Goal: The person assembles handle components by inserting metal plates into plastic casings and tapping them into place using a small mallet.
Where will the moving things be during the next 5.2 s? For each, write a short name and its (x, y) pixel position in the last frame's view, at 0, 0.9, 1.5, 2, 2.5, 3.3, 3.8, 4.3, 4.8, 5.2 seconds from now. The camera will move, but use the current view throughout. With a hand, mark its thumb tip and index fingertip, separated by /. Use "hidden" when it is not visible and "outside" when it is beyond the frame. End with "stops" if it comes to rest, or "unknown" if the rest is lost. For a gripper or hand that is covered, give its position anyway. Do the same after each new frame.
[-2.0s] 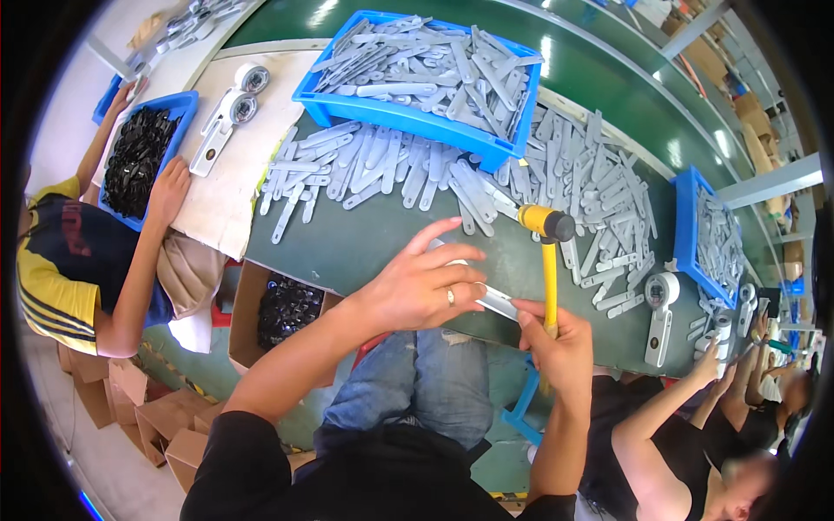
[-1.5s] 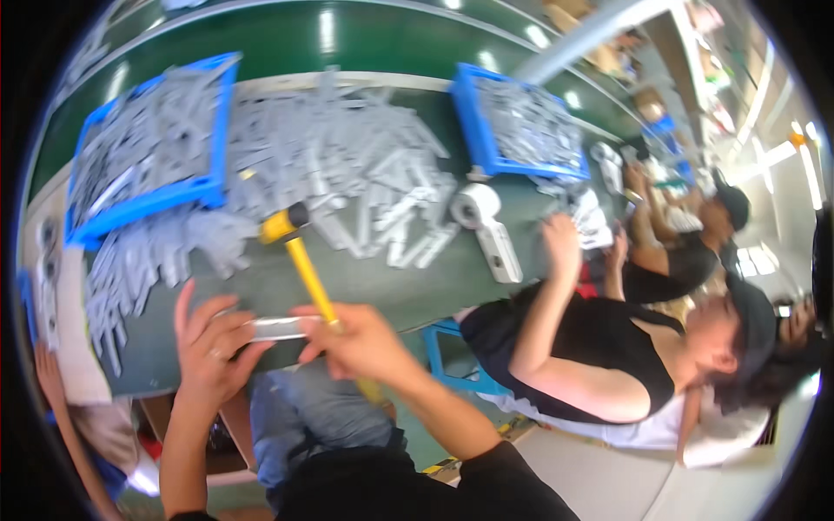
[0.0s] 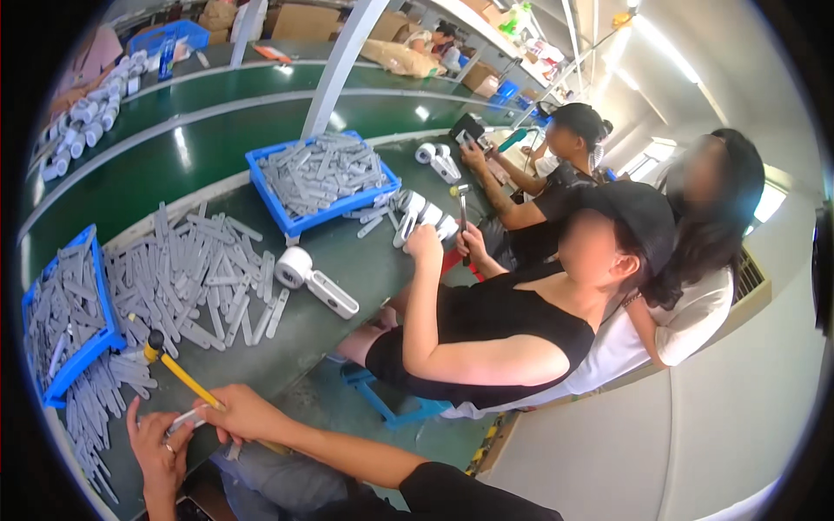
yellow mallet: (202, 391) (266, 388) (283, 409) (266, 421) (294, 402) (220, 420) (226, 419) (205, 433) (339, 293) (355, 270)
white handheld fan casing: (180, 423) (180, 421) (184, 421) (183, 420) (188, 406) (177, 409) (180, 407) (184, 404) (149, 448) (126, 479)
gray oblong cover plate: (186, 418) (200, 411) (203, 409) (203, 407) (192, 409) (176, 412) (177, 411) (178, 409) (155, 448) hidden
left hand: (185, 436)/(185, 427) (194, 430)/(200, 416) (195, 429)/(203, 418) (196, 426)/(201, 415) (194, 430)/(200, 416) (186, 428)/(124, 387) (186, 424)/(122, 385) (186, 423)/(122, 383) (164, 471)/(147, 456) (139, 495)/(123, 480)
right hand: (200, 410)/(197, 410) (274, 417)/(259, 388) (298, 450)/(280, 410) (290, 442)/(272, 403) (310, 429)/(292, 392) (253, 458)/(226, 417) (257, 455)/(230, 418) (239, 464)/(208, 424) (340, 317)/(342, 291) (350, 292)/(348, 275)

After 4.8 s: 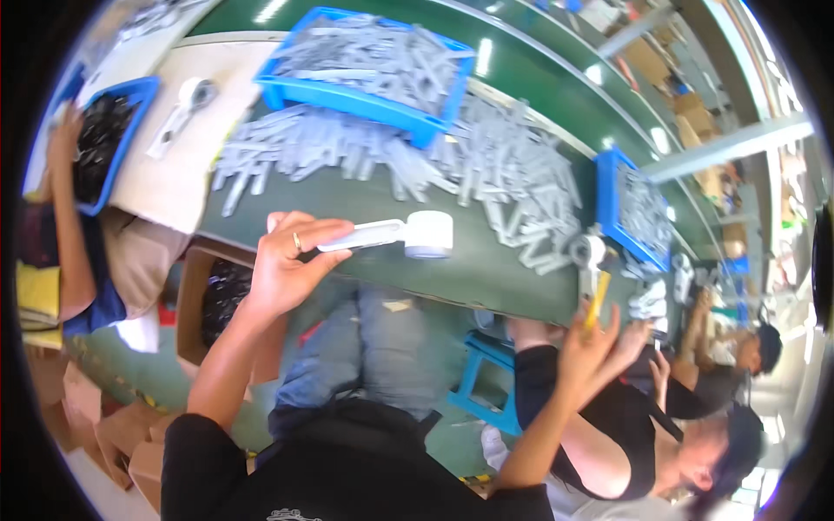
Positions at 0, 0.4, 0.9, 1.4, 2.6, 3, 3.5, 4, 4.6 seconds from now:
yellow mallet: (596, 302) (598, 296) (605, 314) (450, 243) (514, 260) (502, 255) (497, 259) (498, 259) (547, 269)
white handheld fan casing: (388, 234) (316, 217) (157, 130) hidden (201, 114) stops
white handheld fan casing: (588, 267) (588, 267) (581, 279) (400, 237) (446, 256) (440, 250) (434, 246) (424, 241) (416, 244)
left hand: (344, 255)/(349, 230) (279, 237)/(277, 211) (140, 174)/(139, 157) unknown
right hand: (580, 316)/(597, 303) (581, 305)/(589, 293) (562, 320)/(579, 304) (454, 257)/(440, 249) (478, 274)/(477, 262) (472, 275)/(471, 267) (472, 274)/(470, 267) (480, 274)/(475, 263) (523, 270)/(517, 264)

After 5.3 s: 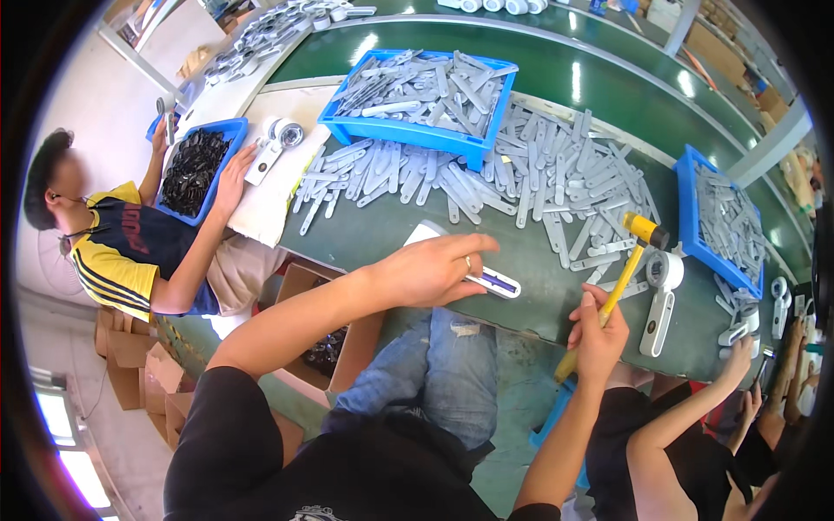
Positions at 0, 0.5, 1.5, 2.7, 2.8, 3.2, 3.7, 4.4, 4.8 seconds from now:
yellow mallet: (616, 292) (613, 294) (615, 292) (555, 277) (552, 278) (565, 273) (577, 291) (541, 278) (543, 278)
white handheld fan casing: (463, 266) (474, 267) (465, 266) (484, 277) (481, 277) (482, 281) (488, 285) (486, 291) (482, 296)
left hand: (478, 295)/(471, 276) (477, 283)/(467, 271) (535, 209)/(535, 208) (470, 287)/(474, 233) (469, 289)/(471, 237) (470, 292)/(466, 246) (467, 293)/(469, 246) (465, 292)/(463, 275) (464, 294)/(461, 274)
right hand: (586, 294)/(582, 286) (585, 295)/(582, 287) (588, 294)/(585, 286) (519, 290)/(519, 284) (516, 290)/(516, 282) (522, 293)/(521, 287) (534, 303)/(533, 294) (510, 297)/(514, 291) (507, 293)/(504, 291)

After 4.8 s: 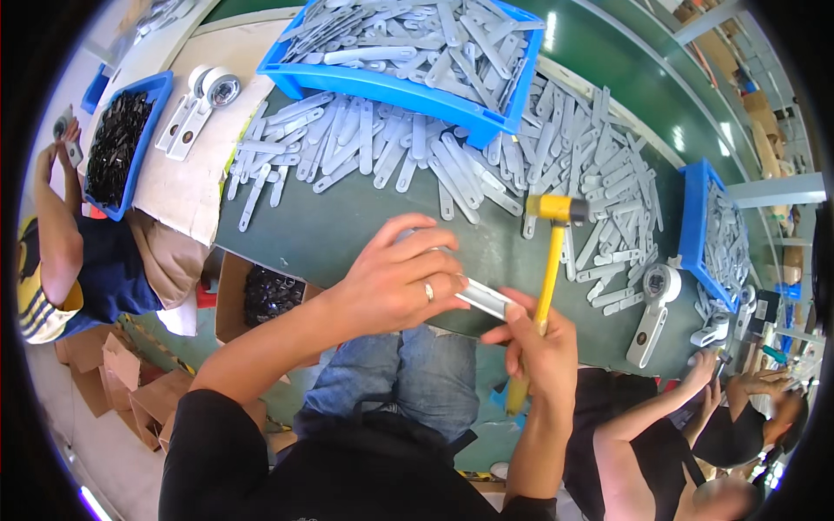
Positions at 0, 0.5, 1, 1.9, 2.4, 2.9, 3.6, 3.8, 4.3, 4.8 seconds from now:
yellow mallet: (547, 287) (546, 283) (553, 294) (535, 369) (540, 358) (541, 361) (653, 344) (656, 331) (668, 362) (582, 336)
white handheld fan casing: (467, 288) (464, 268) (470, 270) (476, 272) (473, 270) (471, 272) (457, 260) (471, 254) (420, 241) (197, 125)
white handheld fan casing: (653, 313) (653, 313) (653, 313) (653, 313) (653, 313) (653, 313) (653, 313) (653, 313) (666, 325) (513, 301)
gray oblong cover plate: (483, 297) (484, 280) (490, 284) (496, 284) (494, 284) (494, 287) (480, 271) (494, 264) (454, 235) hidden
left hand: (459, 306)/(458, 286) (453, 289)/(488, 294) (461, 290)/(492, 292) (464, 286)/(493, 285) (472, 283)/(504, 186) (471, 283)/(497, 185) (447, 273)/(480, 234) (466, 267)/(503, 210) (412, 251)/(427, 221) (201, 130)/(196, 113)
right hand: (508, 303)/(499, 292) (511, 286)/(499, 279) (523, 303)/(519, 285) (515, 401)/(536, 360) (508, 396)/(534, 351) (512, 396)/(537, 354) (625, 348)/(643, 333) (633, 346)/(649, 333) (646, 359)/(661, 350) (563, 335)/(557, 306)

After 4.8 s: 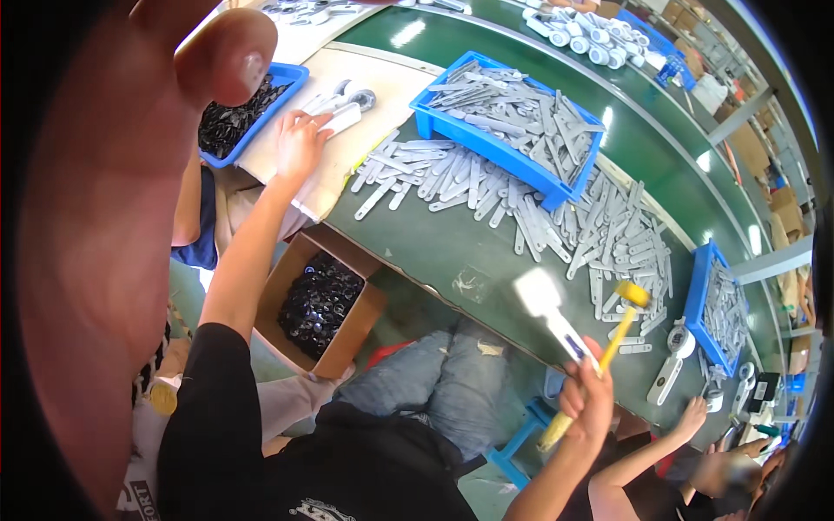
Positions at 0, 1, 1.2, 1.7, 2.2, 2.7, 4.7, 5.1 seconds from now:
yellow mallet: (602, 362) (583, 358) (579, 364) (590, 325) (575, 312) (570, 322) (540, 363) (543, 354)
white handheld fan casing: (558, 319) (511, 299) (511, 299) (517, 299) stops
gray oblong cover plate: hidden (507, 324) (524, 354) (534, 312) (530, 313) (529, 318) (528, 308) (533, 311)
left hand: (327, 131)/(327, 116) (490, 316)/(498, 310) (520, 355)/(527, 346) (512, 316)/(546, 271) (508, 322)/(520, 299) (508, 322)/(510, 306) (516, 312)/(564, 244) (517, 314)/(562, 238)
right hand: (588, 358)/(585, 340) (551, 359)/(556, 335) (538, 367)/(540, 352) (559, 329)/(557, 323) (547, 327)/(543, 319) (545, 327)/(534, 320) (529, 392)/(551, 362) (529, 392)/(549, 361)

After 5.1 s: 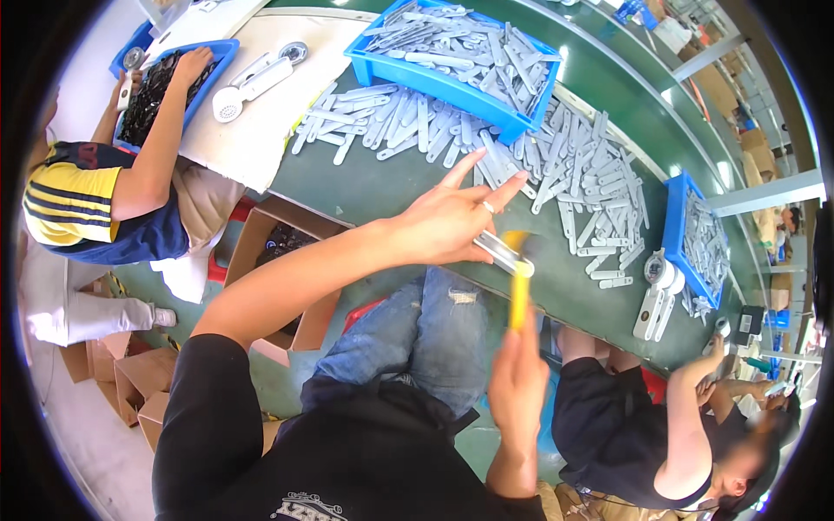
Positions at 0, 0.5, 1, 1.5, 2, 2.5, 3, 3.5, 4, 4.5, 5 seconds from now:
yellow mallet: (519, 297) (537, 314) (595, 277) (598, 289) (630, 311) (650, 323) (608, 310) (559, 276) (574, 330) (580, 276) (563, 266)
white handheld fan casing: (485, 240) (485, 239) (451, 204) (295, 124) (258, 72) (246, 77) stops
white handheld fan casing: (650, 297) (650, 297) (650, 297) (650, 297) (650, 297) (650, 297) (547, 262) (495, 249) (501, 248) stops
gray oblong cover plate: hidden hidden hidden hidden hidden hidden hidden (311, 106) (523, 314) (521, 259) (519, 261)
left hand: (485, 257)/(524, 171) (487, 258)/(527, 176) (454, 176)/(471, 184) (301, 128)/(306, 106) (246, 82)/(253, 63) (314, 112)/(318, 85) (302, 133)/(298, 121) (321, 114)/(324, 105) (514, 299)/(528, 285) (497, 261)/(533, 211) (502, 262)/(507, 240)
right hand: (509, 338)/(526, 303) (533, 346)/(547, 315) (575, 278)/(577, 265) (579, 284)/(581, 270) (616, 323)/(627, 310) (636, 332)/(645, 331) (598, 302)/(591, 287) (551, 268)/(540, 263) (540, 327)/(542, 317) (546, 277)/(546, 272) (538, 277)/(537, 267)

